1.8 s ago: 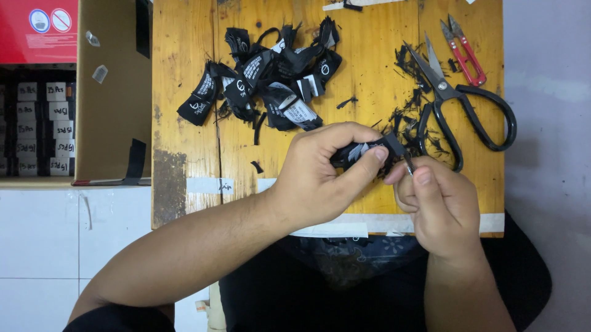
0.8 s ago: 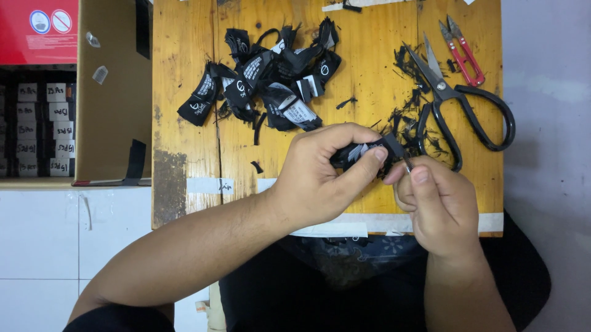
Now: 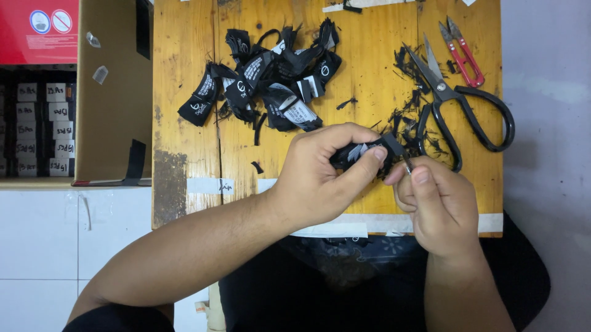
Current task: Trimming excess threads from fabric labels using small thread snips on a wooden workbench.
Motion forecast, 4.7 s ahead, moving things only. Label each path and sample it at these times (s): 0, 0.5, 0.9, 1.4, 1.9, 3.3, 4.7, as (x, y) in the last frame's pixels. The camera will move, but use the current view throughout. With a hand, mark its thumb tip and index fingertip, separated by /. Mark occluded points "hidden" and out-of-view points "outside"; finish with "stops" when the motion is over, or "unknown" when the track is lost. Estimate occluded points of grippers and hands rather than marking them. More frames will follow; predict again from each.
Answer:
bunch of black fabric labels: (368, 151) (367, 151) (367, 152) (371, 158) (373, 161) (390, 171) (379, 162)
small black thread snips: (410, 169) (412, 169) (410, 169) (413, 171) (411, 173) (448, 171) (446, 163)
left hand: (381, 149)/(384, 151) (383, 149)/(385, 150) (383, 150)/(385, 152) (388, 156)/(392, 161) (392, 160)/(394, 166) (406, 192)/(390, 191) (395, 163)/(393, 157)
right hand: (417, 170)/(401, 199) (420, 170)/(393, 186) (418, 170)/(394, 188) (421, 171)/(403, 199) (419, 170)/(413, 206) (413, 170)/(411, 170) (413, 159)/(419, 155)

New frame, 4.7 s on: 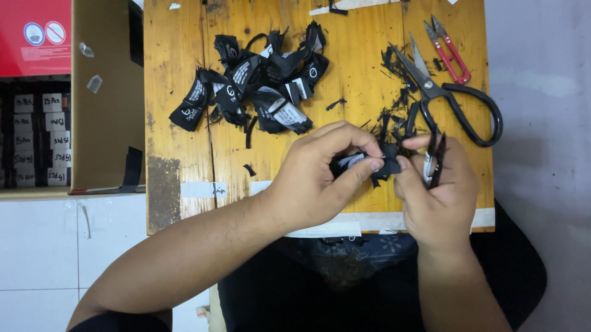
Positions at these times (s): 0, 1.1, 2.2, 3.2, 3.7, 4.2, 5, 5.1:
bunch of black fabric labels: (367, 161) (370, 168) (346, 147) (349, 150) (350, 150) (350, 150) stops
small black thread snips: (433, 160) (430, 180) (394, 169) stops
left hand: (380, 161)/(378, 155) (380, 177)/(388, 157) (361, 143)/(368, 147) (367, 149)/(377, 150) (367, 147)/(375, 148) (368, 148)/(377, 155) (371, 153)/(379, 160) (371, 153)/(379, 159)
right hand: (402, 157)/(407, 153) (394, 173)/(401, 169) (403, 170)/(375, 177) (399, 171)/(377, 183) stops

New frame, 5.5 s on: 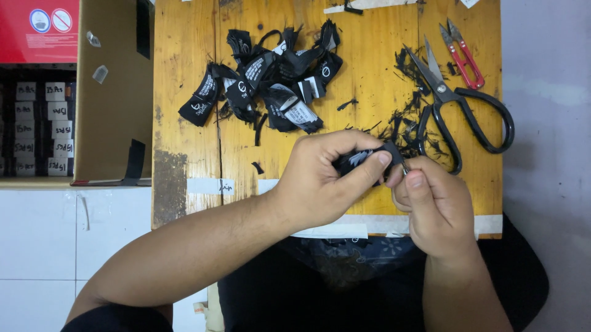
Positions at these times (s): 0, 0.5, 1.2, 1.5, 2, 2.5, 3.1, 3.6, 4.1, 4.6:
small black thread snips: (405, 172) (406, 171) (406, 172) (405, 172) (405, 173) (408, 175) (406, 175) (404, 172) (413, 164) (443, 157)
left hand: (387, 156)/(393, 161) (387, 154)/(394, 162) (391, 159)/(398, 169) (391, 158)/(397, 168) (391, 159)/(397, 168) (387, 154)/(394, 167) (393, 161)/(397, 174) (392, 161)/(397, 170) (388, 157)/(397, 157) (378, 155)/(393, 161)
right hand: (413, 175)/(390, 185) (414, 174)/(390, 188) (415, 175)/(390, 187) (413, 175)/(391, 186) (415, 175)/(390, 187) (418, 174)/(393, 193) (415, 174)/(393, 194) (414, 174)/(395, 197) (423, 170)/(395, 186) (433, 166)/(413, 160)

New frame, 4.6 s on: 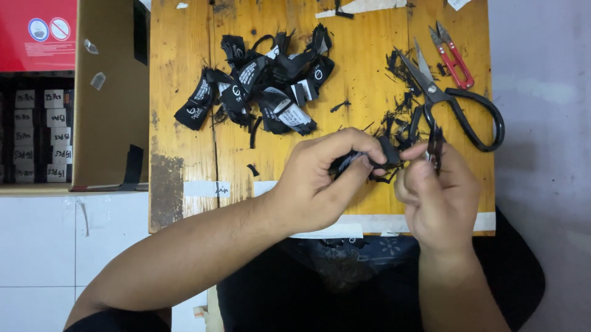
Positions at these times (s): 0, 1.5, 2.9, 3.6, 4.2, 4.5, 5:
bunch of black fabric labels: (365, 158) (372, 164) (372, 164) (369, 163) (357, 152) (351, 146) (352, 147)
small black thread snips: (433, 155) (433, 170) (431, 180) (430, 178) (425, 167) (404, 164) (395, 166)
left hand: (368, 155)/(382, 160) (381, 167)/(391, 148) (383, 169)/(393, 148) (381, 168)/(388, 153) (373, 149)/(375, 150) (368, 141)/(366, 141) (369, 143)/(368, 137)
right hand: (423, 164)/(404, 159) (410, 173)/(401, 172) (394, 174)/(401, 178) (391, 171)/(396, 168) (430, 174)/(396, 167) (407, 173)/(384, 166) (400, 176)/(380, 170)

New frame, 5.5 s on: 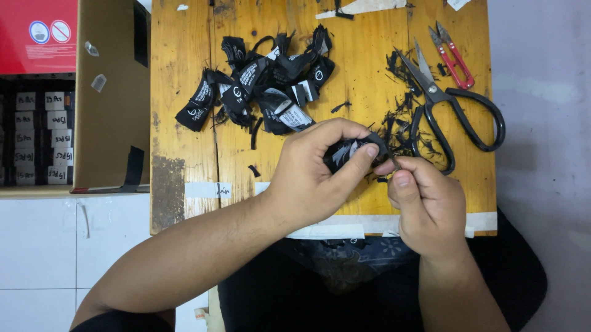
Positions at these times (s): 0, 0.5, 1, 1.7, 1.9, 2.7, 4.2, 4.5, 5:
bunch of black fabric labels: (356, 149) (356, 149) (355, 149) (359, 153) (358, 151) (362, 155) (371, 169) (373, 173) (371, 164)
small black thread snips: (397, 166) (396, 165) (396, 164) (396, 164) (397, 165) (398, 165) (421, 175) (423, 179) (427, 175)
left hand: (372, 147)/(370, 142) (372, 146)/(370, 143) (372, 145)/(370, 142) (375, 151)/(374, 145) (373, 149)/(371, 143) (379, 154)/(382, 151) (368, 165)/(380, 170) (386, 183)/(362, 188) (384, 167)/(387, 147)
right hand: (400, 174)/(381, 171) (399, 174)/(381, 173) (402, 175)/(381, 174) (401, 174)/(381, 173) (402, 175)/(382, 172) (403, 174)/(385, 169) (399, 172)/(396, 170) (399, 176)/(400, 175) (405, 175)/(399, 175)

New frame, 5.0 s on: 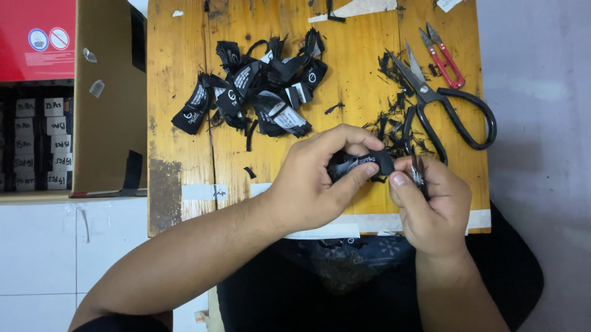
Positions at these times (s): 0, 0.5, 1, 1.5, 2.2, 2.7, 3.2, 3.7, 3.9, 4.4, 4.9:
bunch of black fabric labels: (362, 163) (360, 162) (354, 154) (350, 147) stops
small black thread snips: (418, 173) (420, 166) (410, 165) (392, 165) stops
left hand: (375, 166)/(377, 147) (375, 164)/(370, 156) (369, 150)/(370, 146) (360, 140)/(362, 136) (362, 143)/(360, 139) (363, 145)/(362, 142) (365, 147)/(364, 143) (364, 147)/(363, 143) (365, 147)/(364, 143) (358, 140)/(359, 137) (361, 142)/(359, 139)
right hand: (397, 175)/(391, 174) (397, 167)/(394, 167) (409, 176)/(390, 168) (401, 170)/(374, 173) (393, 173)/(374, 176) (393, 173)/(374, 178) stops

